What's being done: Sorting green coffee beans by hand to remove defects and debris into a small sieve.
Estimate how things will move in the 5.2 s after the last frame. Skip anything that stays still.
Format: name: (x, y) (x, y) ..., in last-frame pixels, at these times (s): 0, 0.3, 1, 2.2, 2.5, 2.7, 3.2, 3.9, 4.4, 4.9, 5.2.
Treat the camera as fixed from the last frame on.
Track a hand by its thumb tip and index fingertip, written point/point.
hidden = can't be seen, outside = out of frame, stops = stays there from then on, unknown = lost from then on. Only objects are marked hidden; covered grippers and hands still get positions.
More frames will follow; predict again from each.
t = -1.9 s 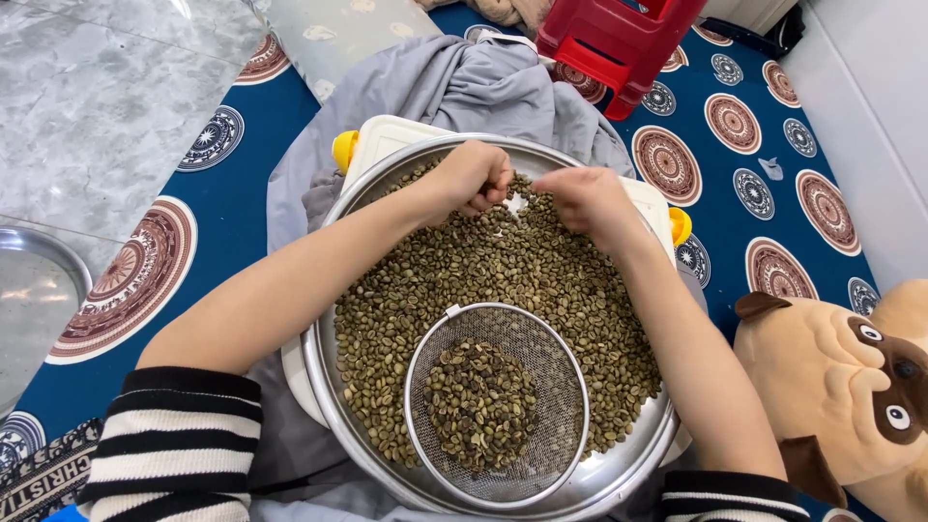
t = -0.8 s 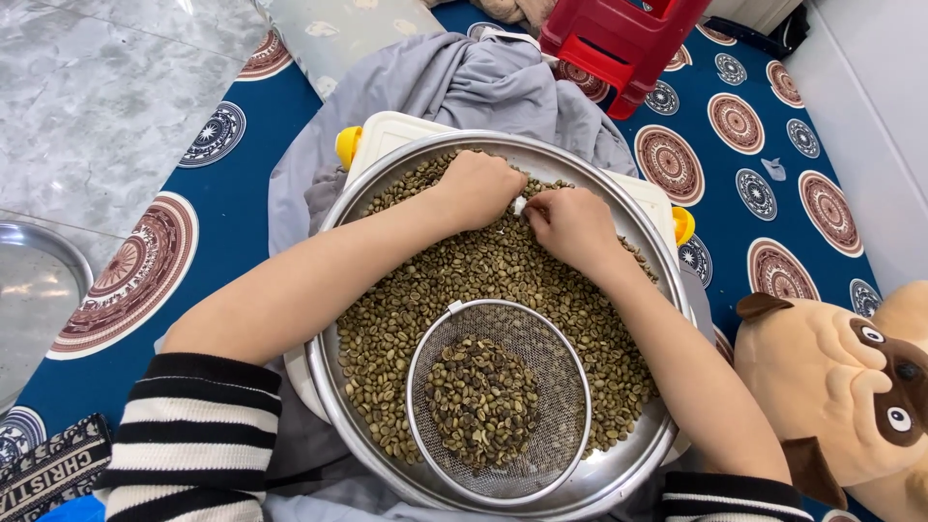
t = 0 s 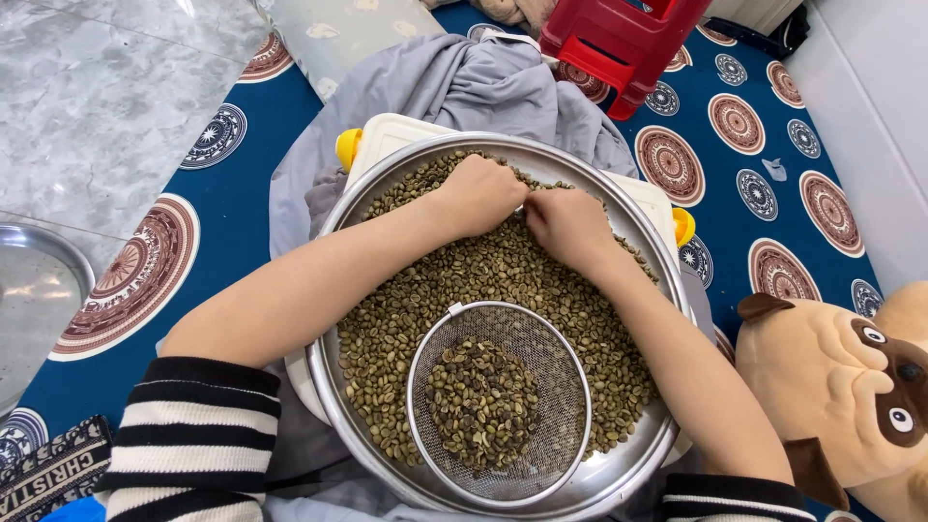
left hand: (507, 189)/(498, 198) (504, 196)/(498, 200) (526, 417)/(512, 448) (516, 187)/(524, 198) (504, 197)/(503, 204) (504, 197)/(498, 203) (504, 211)/(500, 209) (502, 210)/(500, 210) (509, 222)/(510, 222) (511, 248)/(507, 246) (526, 225)/(521, 235)
right hand: (533, 210)/(532, 209) (529, 215)/(519, 208) (567, 197)/(562, 196) (531, 212)/(528, 204) (527, 216)/(521, 208) (539, 215)/(533, 205) (522, 224)/(526, 220) (518, 229)/(517, 224) (548, 197)/(537, 205) (520, 233)/(529, 238) (564, 181)/(556, 187)

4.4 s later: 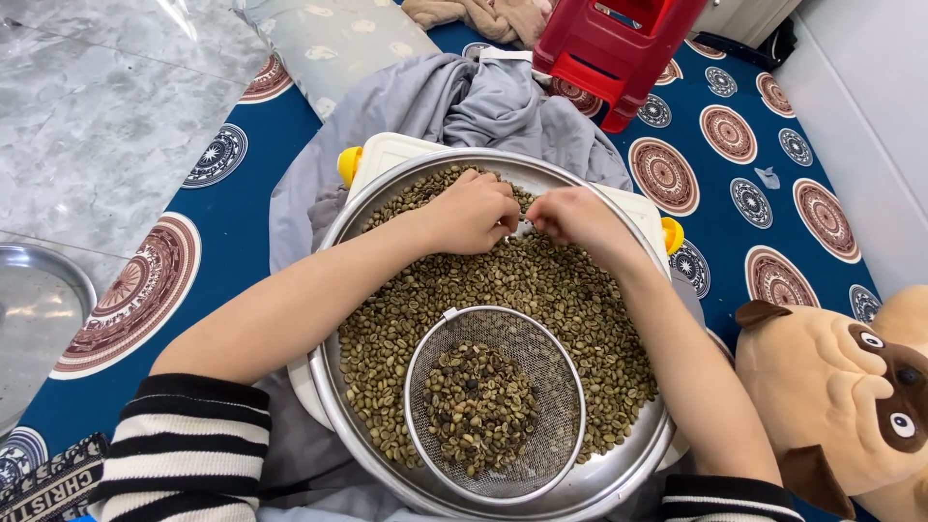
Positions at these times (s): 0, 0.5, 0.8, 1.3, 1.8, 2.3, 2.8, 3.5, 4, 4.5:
left hand: (504, 232)/(505, 231) (506, 257)/(503, 255) (520, 234)/(516, 244) (492, 189)/(494, 219) (492, 190)/(492, 220) (506, 220)/(510, 224) (493, 207)/(494, 206) (499, 210)/(497, 211) (505, 205)/(503, 207) (522, 222)/(516, 216)
right hand: (541, 207)/(531, 215) (515, 242)/(524, 247) (556, 191)/(549, 197) (612, 351)/(655, 337) (508, 228)/(511, 210) (538, 237)/(531, 231) (530, 247)/(524, 245) (558, 195)/(552, 201) (533, 226)/(529, 217) (565, 196)/(556, 200)

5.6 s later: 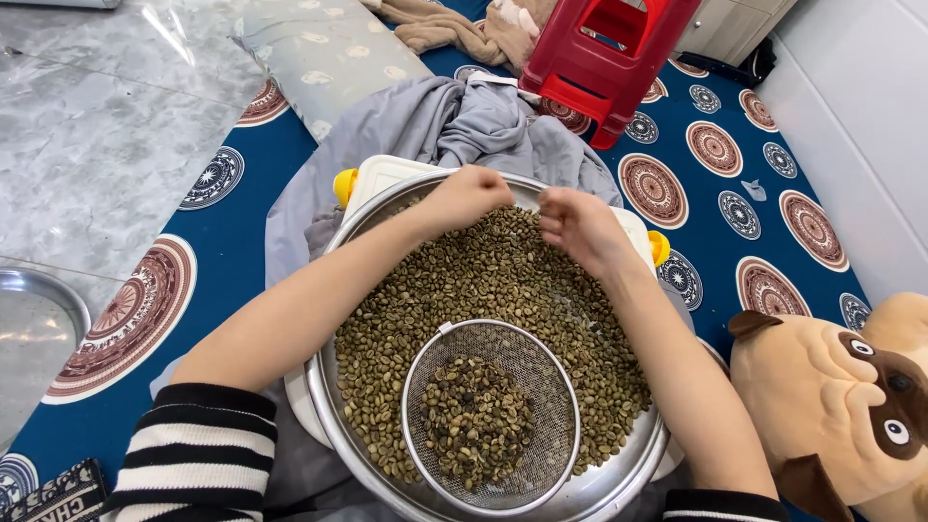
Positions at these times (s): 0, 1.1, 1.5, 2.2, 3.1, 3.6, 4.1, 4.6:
left hand: (512, 197)/(509, 203) (501, 214)/(509, 221) (502, 225)/(501, 226) (498, 190)/(503, 207) (490, 226)/(492, 232) (479, 202)/(490, 204) (490, 220)/(487, 222) (491, 219)/(484, 223)
right hand: (548, 193)/(537, 197) (526, 229)/(521, 230) (541, 215)/(533, 219) (519, 229)/(512, 222) (534, 217)/(521, 216) (514, 233)/(506, 227) (560, 191)/(556, 196) (525, 279)/(517, 272)

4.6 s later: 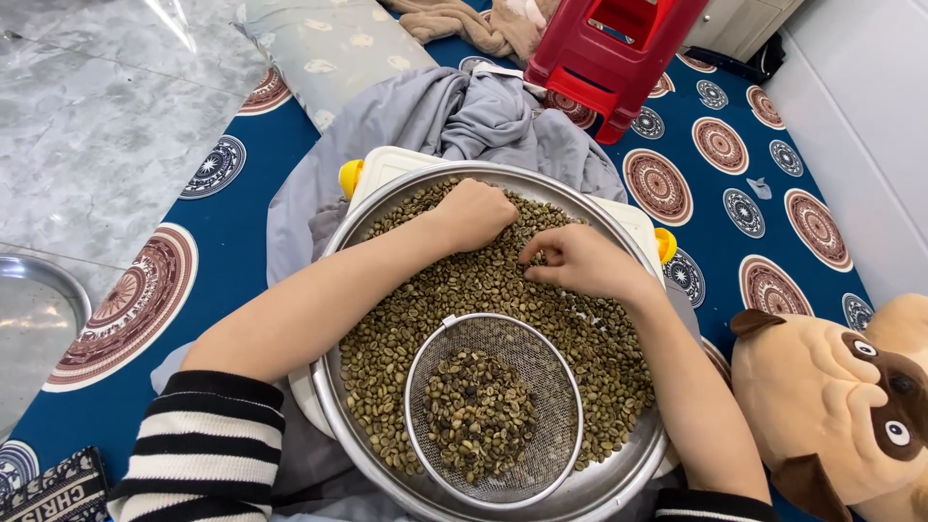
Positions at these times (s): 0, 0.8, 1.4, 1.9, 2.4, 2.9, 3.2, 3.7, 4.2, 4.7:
left hand: (500, 213)/(493, 217) (505, 244)/(504, 250) (510, 248)/(513, 248) (511, 253)/(511, 253) (526, 214)/(523, 224) (507, 203)/(510, 212) (513, 250)/(515, 250) (517, 245)/(510, 247) (533, 215)/(527, 226) (519, 207)/(523, 228)
right hand: (534, 274)/(527, 266) (541, 250)/(539, 260) (538, 259)/(537, 260) (545, 257)/(546, 251) (545, 246)/(544, 242) (536, 250)/(528, 249) (541, 255)/(527, 252) (557, 217)/(548, 221) (562, 216)/(548, 220) (538, 259)/(534, 264)

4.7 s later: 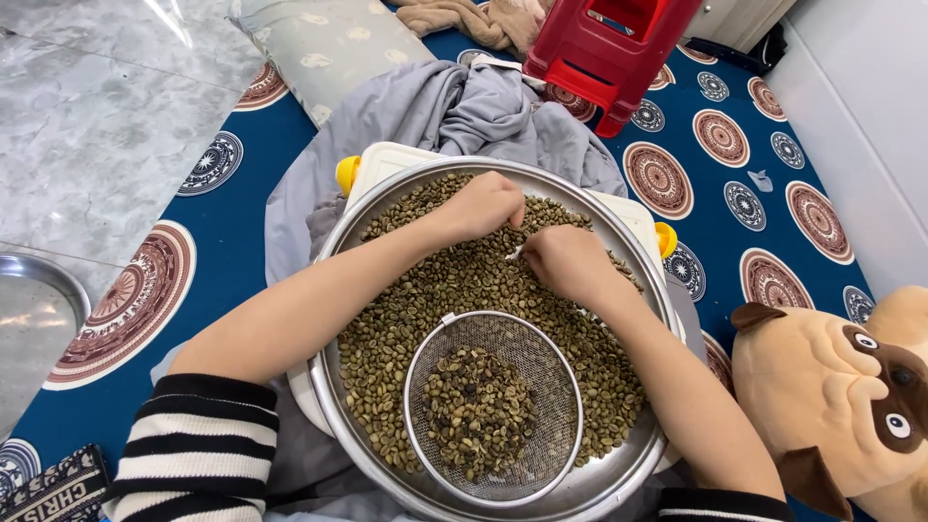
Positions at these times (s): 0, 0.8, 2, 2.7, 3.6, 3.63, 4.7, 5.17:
left hand: (517, 204)/(521, 225) (511, 242)/(503, 242) (518, 219)/(516, 230) (522, 235)/(505, 244) (506, 241)/(511, 248) (505, 241)/(509, 248) (512, 202)/(512, 213) (523, 195)/(522, 219)
right hand: (536, 256)/(532, 261) (545, 226)/(535, 228) (531, 253)/(537, 251) (551, 204)/(546, 220) (526, 243)/(530, 238) (527, 241)/(529, 236) (526, 241)/(523, 234) (542, 212)/(537, 206)

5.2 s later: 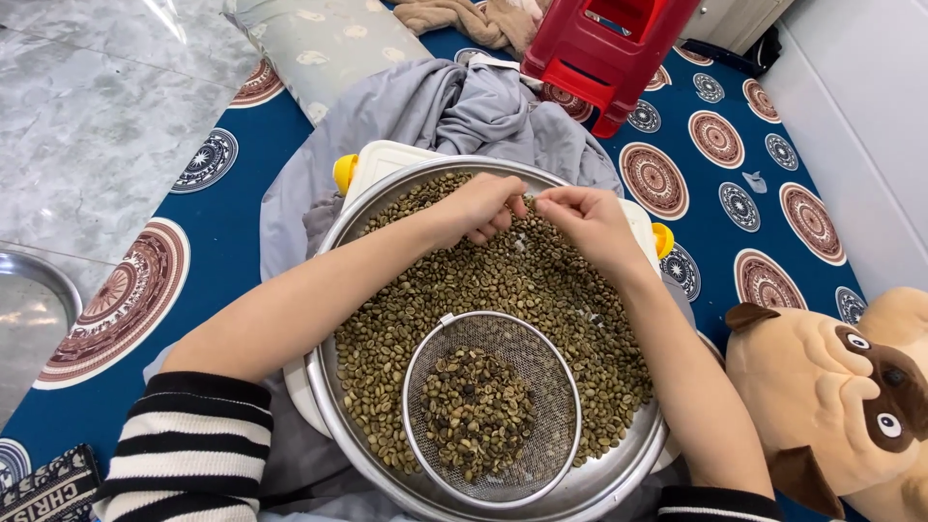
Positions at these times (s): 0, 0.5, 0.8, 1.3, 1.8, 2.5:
left hand: (522, 194)/(521, 218) (519, 199)/(506, 218) (507, 226)/(503, 234) (504, 230)/(500, 236) (498, 221)/(493, 225) (520, 198)/(517, 208)
right hand: (542, 211)/(536, 205) (545, 236)/(539, 227) (525, 238)/(517, 231) (562, 201)/(561, 210) (526, 242)/(519, 235) (542, 227)/(528, 224)

